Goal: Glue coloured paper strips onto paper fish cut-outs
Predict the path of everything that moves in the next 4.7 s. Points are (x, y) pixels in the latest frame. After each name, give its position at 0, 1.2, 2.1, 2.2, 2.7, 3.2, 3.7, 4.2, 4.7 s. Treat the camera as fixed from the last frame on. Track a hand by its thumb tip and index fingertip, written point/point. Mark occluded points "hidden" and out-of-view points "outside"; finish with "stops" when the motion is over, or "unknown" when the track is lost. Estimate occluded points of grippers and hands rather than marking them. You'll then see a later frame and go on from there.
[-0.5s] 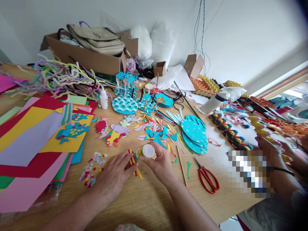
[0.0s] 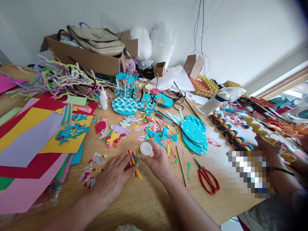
small white glue bottle with yellow label: (144, 149) (147, 150) (144, 150) (146, 150) (143, 149) (144, 154) (144, 152) (147, 148) (162, 147)
left hand: (127, 169)/(137, 165) (125, 169)/(138, 164) (127, 169)/(138, 165) (126, 169)/(138, 165) (125, 169)/(137, 165) (124, 169)/(138, 165) (124, 169)/(137, 165) (124, 169)/(138, 165) (119, 168)/(137, 163)
right hand: (138, 154)/(142, 152) (140, 156)/(144, 155) (136, 154)/(141, 153) (138, 154)/(142, 153) (137, 153)/(141, 153) (137, 157)/(142, 158) (138, 157)/(143, 158) (140, 153)/(144, 151) (174, 140)/(172, 139)

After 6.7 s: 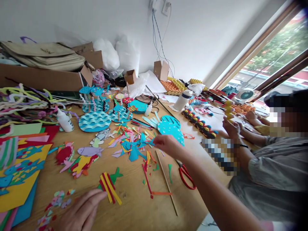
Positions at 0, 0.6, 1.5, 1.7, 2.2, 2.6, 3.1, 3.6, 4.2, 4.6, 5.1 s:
yellow paper strip: hidden hidden hidden hidden hidden (152, 134) (148, 152) (124, 168) (125, 174) (123, 177) (121, 176)
right hand: (156, 143)/(154, 143) (166, 191)/(159, 191) (167, 153)/(165, 153) (164, 149)/(163, 150) (158, 138)/(157, 138) (153, 134)/(154, 131) (154, 149)/(152, 152) (131, 174)/(131, 173) (136, 176)/(131, 180) (130, 183)/(128, 187) (129, 184)/(126, 181)

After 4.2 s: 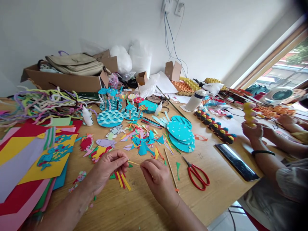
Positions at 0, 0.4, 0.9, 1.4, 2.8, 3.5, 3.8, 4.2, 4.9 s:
yellow paper strip: (134, 163) (132, 166) (131, 166) (130, 168) (124, 171) (125, 172) (124, 172) (125, 172) (126, 174)
left hand: (128, 157)/(126, 163) (129, 159)/(127, 164) (127, 161)/(124, 166) (127, 162)/(123, 165) (119, 162)/(119, 164) (119, 162)/(119, 164) (119, 162)/(119, 164) (119, 161)/(120, 163) (115, 160)/(121, 164)
right hand: (143, 166)/(139, 169) (138, 172)/(136, 175) (137, 174)/(135, 171) (135, 174)/(130, 171) (131, 179)/(126, 182) (131, 179)/(126, 183) (130, 179)/(126, 184) (130, 179)/(127, 184) (135, 187)/(130, 186)

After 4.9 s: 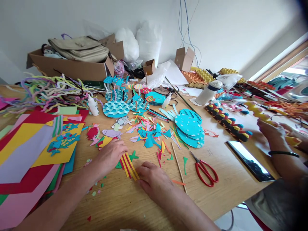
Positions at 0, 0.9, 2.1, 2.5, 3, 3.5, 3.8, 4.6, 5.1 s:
red paper strip: (159, 160) (159, 160) (159, 160) (162, 161) (165, 163) (152, 162) (149, 154) (140, 156) (137, 156)
left hand: (122, 151)/(127, 155) (131, 185)/(137, 177) (129, 183)/(140, 179) (137, 168)/(145, 166) (148, 159)/(147, 159) (155, 158)/(148, 160) (150, 155)/(145, 158) (138, 148)/(135, 151) (135, 149)/(132, 151)
right hand: (141, 178)/(137, 177) (131, 154)/(131, 159) (171, 169)/(168, 169) (164, 167)/(163, 168) (167, 169)/(164, 171) (157, 169)/(155, 168) (145, 162)/(145, 166) (150, 165)/(149, 164) (138, 166)/(136, 165)

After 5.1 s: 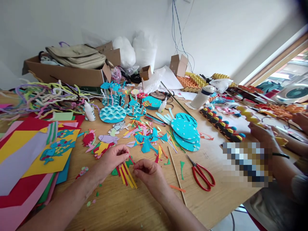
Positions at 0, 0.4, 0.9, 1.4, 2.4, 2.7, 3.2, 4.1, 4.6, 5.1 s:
red paper strip: (133, 162) (131, 165) (130, 166) (128, 166) (128, 167) (129, 167) (130, 172) (129, 169) stops
left hand: (131, 155)/(128, 157) (127, 155)/(126, 159) (126, 157)/(125, 159) (124, 158)/(124, 161) (123, 157)/(123, 161) (123, 157)/(123, 161) (123, 157)/(124, 161) (124, 192)/(136, 182) (126, 193)/(136, 183) (127, 195)/(137, 182)
right hand: (135, 172)/(132, 171) (134, 173)/(132, 174) (136, 172)/(130, 175) (134, 177)/(127, 180) (133, 178)/(127, 181) (133, 178)/(128, 180) (138, 184)/(135, 190) (130, 162)/(130, 169) (129, 159)/(127, 165) (126, 162)/(126, 168)

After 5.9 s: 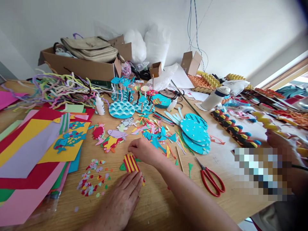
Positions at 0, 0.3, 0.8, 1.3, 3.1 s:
left hand: (133, 191)/(143, 179) (134, 193)/(144, 181) (134, 195)/(143, 182) (134, 194)/(144, 183) (126, 195)/(136, 192)
right hand: (132, 150)/(130, 154) (139, 161)/(139, 167) (136, 156)/(135, 160) (131, 158)/(131, 162) (177, 163)/(172, 165)

